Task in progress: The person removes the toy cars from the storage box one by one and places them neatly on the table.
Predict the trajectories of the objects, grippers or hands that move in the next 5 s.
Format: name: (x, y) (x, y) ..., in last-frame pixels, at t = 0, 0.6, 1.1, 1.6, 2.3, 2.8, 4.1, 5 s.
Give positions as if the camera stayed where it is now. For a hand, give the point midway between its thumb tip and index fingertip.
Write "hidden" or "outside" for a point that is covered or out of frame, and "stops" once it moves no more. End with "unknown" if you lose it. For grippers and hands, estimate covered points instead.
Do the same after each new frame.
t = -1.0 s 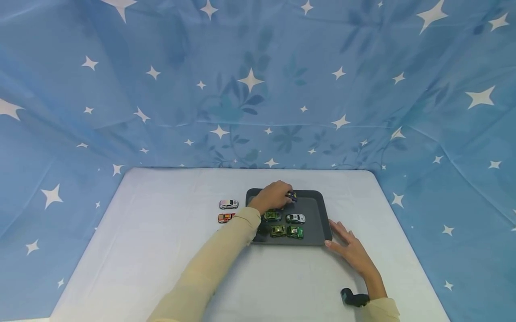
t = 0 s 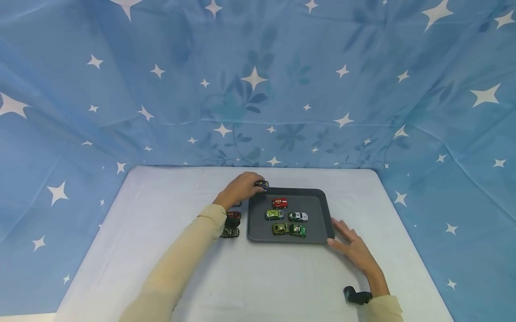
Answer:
dark blue toy car: (261, 185) (238, 186) (218, 192) (208, 199) (208, 202) stops
left hand: (269, 186) (244, 189) (224, 194) (214, 200) (214, 204) (214, 203) (270, 182) (304, 198)

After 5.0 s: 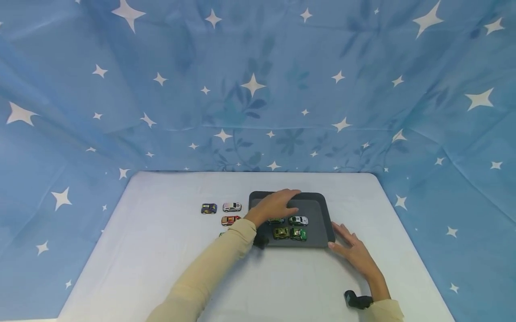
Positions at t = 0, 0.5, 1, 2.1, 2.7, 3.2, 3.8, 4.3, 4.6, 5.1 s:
white and green toy police car: (298, 220) (298, 220) (302, 220) (301, 215) (285, 209) (259, 204) (231, 205) (208, 215) (204, 220) (205, 221)
left hand: (304, 202) (310, 214) (308, 220) (307, 217) (290, 210) (265, 207) (234, 207) (213, 216) (209, 220) (209, 221)

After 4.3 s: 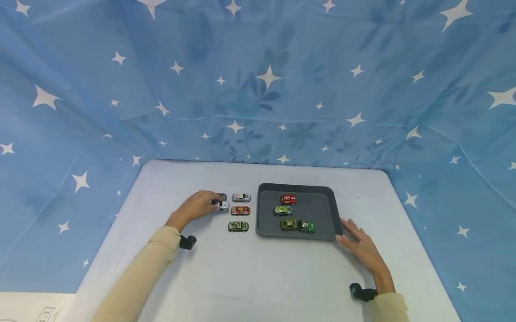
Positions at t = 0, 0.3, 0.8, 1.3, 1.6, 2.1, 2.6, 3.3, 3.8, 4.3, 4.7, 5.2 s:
bright green toy car: (306, 226) (306, 226) (306, 226) (306, 226) (306, 226) (306, 226) (306, 226) (308, 227) (310, 226) (310, 220) (302, 213) (284, 206)
left hand: (223, 205) (219, 210) (219, 211) (219, 209) (232, 192) (281, 192) (315, 208) (309, 227) (311, 228) (316, 221) (308, 215) (288, 206)

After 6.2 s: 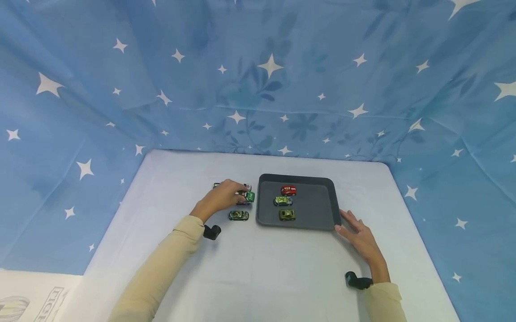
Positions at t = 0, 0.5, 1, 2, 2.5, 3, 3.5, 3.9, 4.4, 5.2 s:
bright green toy car: (247, 196) (235, 199) (224, 202) (215, 211) stops
left hand: (251, 196) (236, 199) (227, 203) (218, 211) (218, 213) (218, 213) (225, 195) (244, 184) (264, 176) (293, 180)

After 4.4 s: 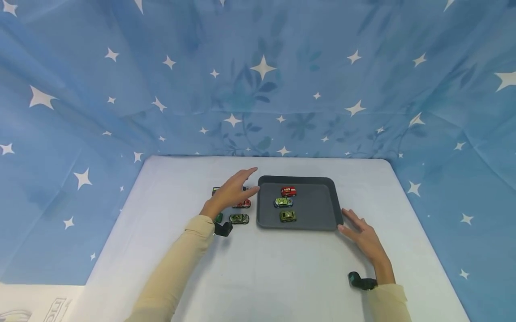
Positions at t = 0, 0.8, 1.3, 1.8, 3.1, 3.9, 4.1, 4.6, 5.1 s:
red toy car: (289, 191) (289, 191) (289, 191) (290, 190) (291, 189) (276, 179) (266, 178) (248, 178) (230, 179)
left hand: (262, 178) (292, 181) (299, 187) (301, 191) (296, 191) (282, 181) (272, 181) (253, 180) (234, 182)

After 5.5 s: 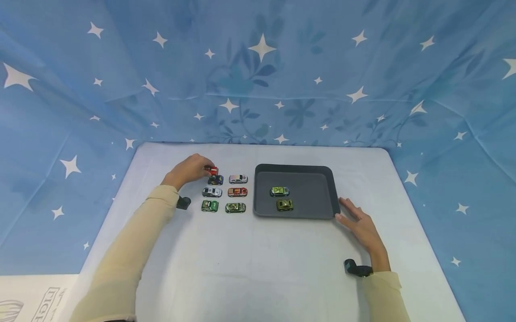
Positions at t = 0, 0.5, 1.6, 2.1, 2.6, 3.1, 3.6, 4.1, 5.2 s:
red toy car: (211, 170) (198, 174) (193, 178) stops
left hand: (216, 173) (201, 176) (197, 180) (208, 160) (227, 152) (250, 152) (270, 157) (286, 171) (287, 192)

